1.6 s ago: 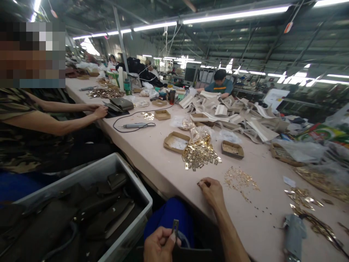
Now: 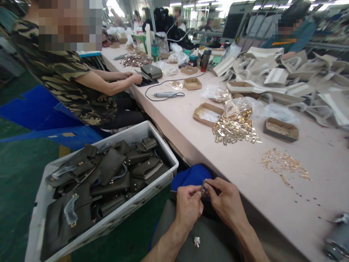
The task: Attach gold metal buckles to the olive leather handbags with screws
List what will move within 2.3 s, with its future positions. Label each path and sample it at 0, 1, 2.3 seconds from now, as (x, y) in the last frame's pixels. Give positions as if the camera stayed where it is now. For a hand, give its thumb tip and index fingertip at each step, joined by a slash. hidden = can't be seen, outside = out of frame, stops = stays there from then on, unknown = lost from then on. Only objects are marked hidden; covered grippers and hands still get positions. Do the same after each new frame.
left hand: (202, 192)/(209, 189) (203, 198)/(208, 197) unknown
right hand: (206, 183)/(203, 186) (207, 192)/(201, 188) (211, 195)/(204, 188)

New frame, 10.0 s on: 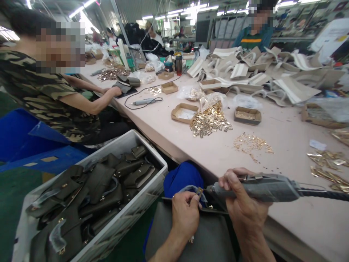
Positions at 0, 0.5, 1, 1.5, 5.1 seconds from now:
olive leather handbag: (191, 234) (190, 234) (190, 235) (190, 236) (205, 202)
gold metal buckle: (200, 192) (199, 192) (200, 194) (202, 197) (198, 181)
gray corded electric screwdriver: (256, 190) (253, 190) (241, 200) (243, 199) (327, 164)
left hand: (198, 195)/(203, 207) (198, 196)/(203, 207) (201, 195)/(204, 209) (200, 198)/(203, 210) (203, 186)/(198, 180)
right hand: (228, 174)/(235, 173) (223, 175)/(229, 174) (205, 191)/(209, 187) (212, 204)/(216, 194) (327, 152)/(333, 154)

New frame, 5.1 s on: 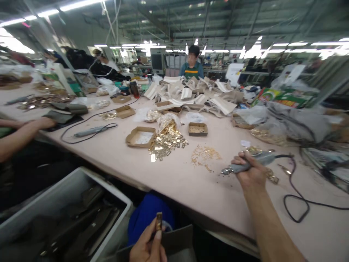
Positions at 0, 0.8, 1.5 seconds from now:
olive leather handbag: (169, 247) outside outside
gold metal buckle: (159, 221) (160, 231) (158, 233)
gray corded electric screwdriver: (250, 164) (195, 231) (176, 238)
left hand: (163, 226)/(161, 216) (161, 241)/(167, 245) (162, 241)/(166, 237)
right hand: (246, 154)/(251, 155) (172, 221)/(178, 213) (143, 243)/(146, 233)

